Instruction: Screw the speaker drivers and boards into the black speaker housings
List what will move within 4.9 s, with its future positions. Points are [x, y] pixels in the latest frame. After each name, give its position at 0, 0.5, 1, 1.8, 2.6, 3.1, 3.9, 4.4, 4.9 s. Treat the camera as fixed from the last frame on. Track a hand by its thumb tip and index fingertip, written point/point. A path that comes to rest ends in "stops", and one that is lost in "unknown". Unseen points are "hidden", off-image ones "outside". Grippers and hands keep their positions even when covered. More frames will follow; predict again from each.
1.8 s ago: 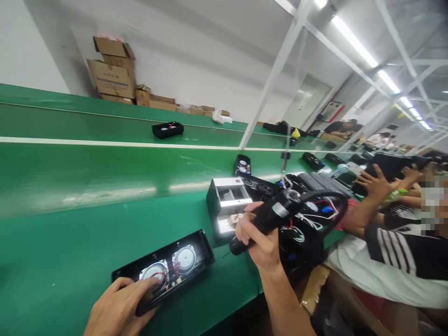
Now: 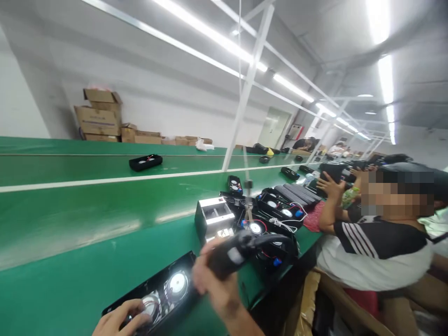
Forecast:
black electric screwdriver: [230, 256] [247, 244] [251, 238] [344, 229] [252, 215] [248, 221] [221, 243] [224, 244] [228, 239]
black speaker housing: hidden [197, 259] [197, 259] [197, 259] [150, 305] [150, 313] [155, 307] [154, 308] [154, 304]
right hand: [192, 270]/[202, 254] [235, 255]/[236, 249] [244, 246]/[243, 241] [328, 219]/[326, 214] [235, 213]/[241, 210] [229, 226]/[233, 219] [196, 255]/[200, 243] [197, 258]/[203, 247] [207, 249]/[211, 240]

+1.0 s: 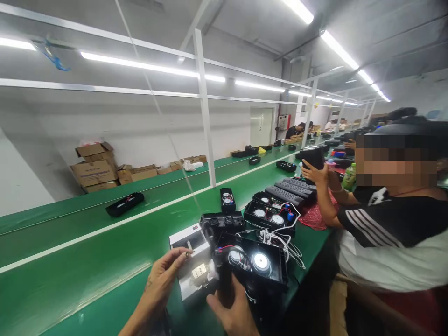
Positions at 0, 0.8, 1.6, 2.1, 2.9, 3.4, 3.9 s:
black electric screwdriver: [223, 275] [288, 262] [212, 248] [201, 260] [154, 311] [158, 312] [155, 307]
black speaker housing: [152, 327] [152, 327] outside outside outside outside outside
left hand: [185, 255]/[191, 254] [197, 313]/[196, 301] outside outside outside outside outside
right hand: [210, 292]/[215, 281] [266, 251]/[267, 242] [191, 252]/[201, 244] [181, 273]/[188, 260] [127, 335]/[133, 315] outside/[137, 319] [134, 325]/[140, 309]

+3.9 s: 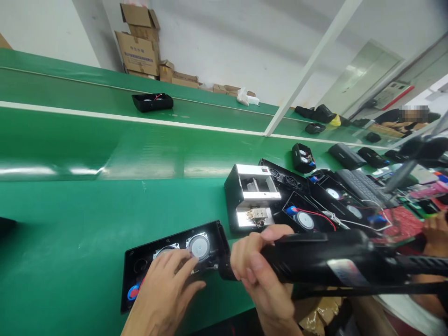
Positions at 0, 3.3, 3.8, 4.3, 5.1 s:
black electric screwdriver: [308, 259] hidden hidden hidden [274, 207]
black speaker housing: [175, 262] [171, 149] stops
black speaker housing: [6, 228] [6, 228] hidden [59, 335] [161, 262]
left hand: [194, 269]/[198, 260] [33, 225]/[36, 207] outside [92, 298]/[85, 272] [157, 267]/[153, 252]

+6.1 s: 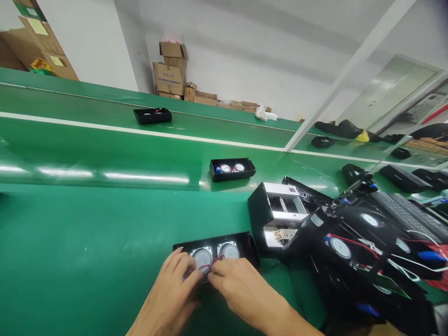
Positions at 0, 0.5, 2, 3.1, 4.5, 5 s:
black electric screwdriver: [308, 231] [308, 231] [308, 231] [368, 237] [242, 288] [329, 297]
black speaker housing: [216, 257] [216, 259] [216, 246] hidden [211, 263] [211, 268]
left hand: [190, 291]/[201, 277] [198, 281]/[202, 282] [207, 265]/[199, 246] unknown
right hand: [219, 279]/[214, 287] [220, 297]/[214, 294] [207, 264]/[207, 255] [330, 222]/[339, 221] [201, 295]/[215, 286] [262, 284]/[273, 266]

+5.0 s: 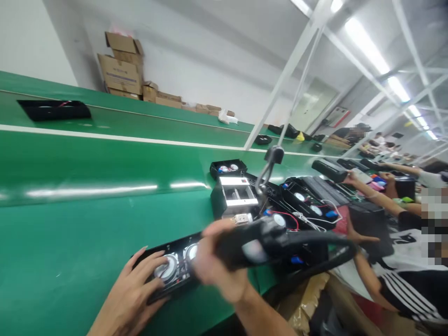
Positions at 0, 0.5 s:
black electric screwdriver: [242, 246] [275, 203]
left hand: [163, 283]/[165, 283] [198, 283]/[193, 274]
right hand: [198, 253]/[208, 237] [252, 203]/[260, 200]

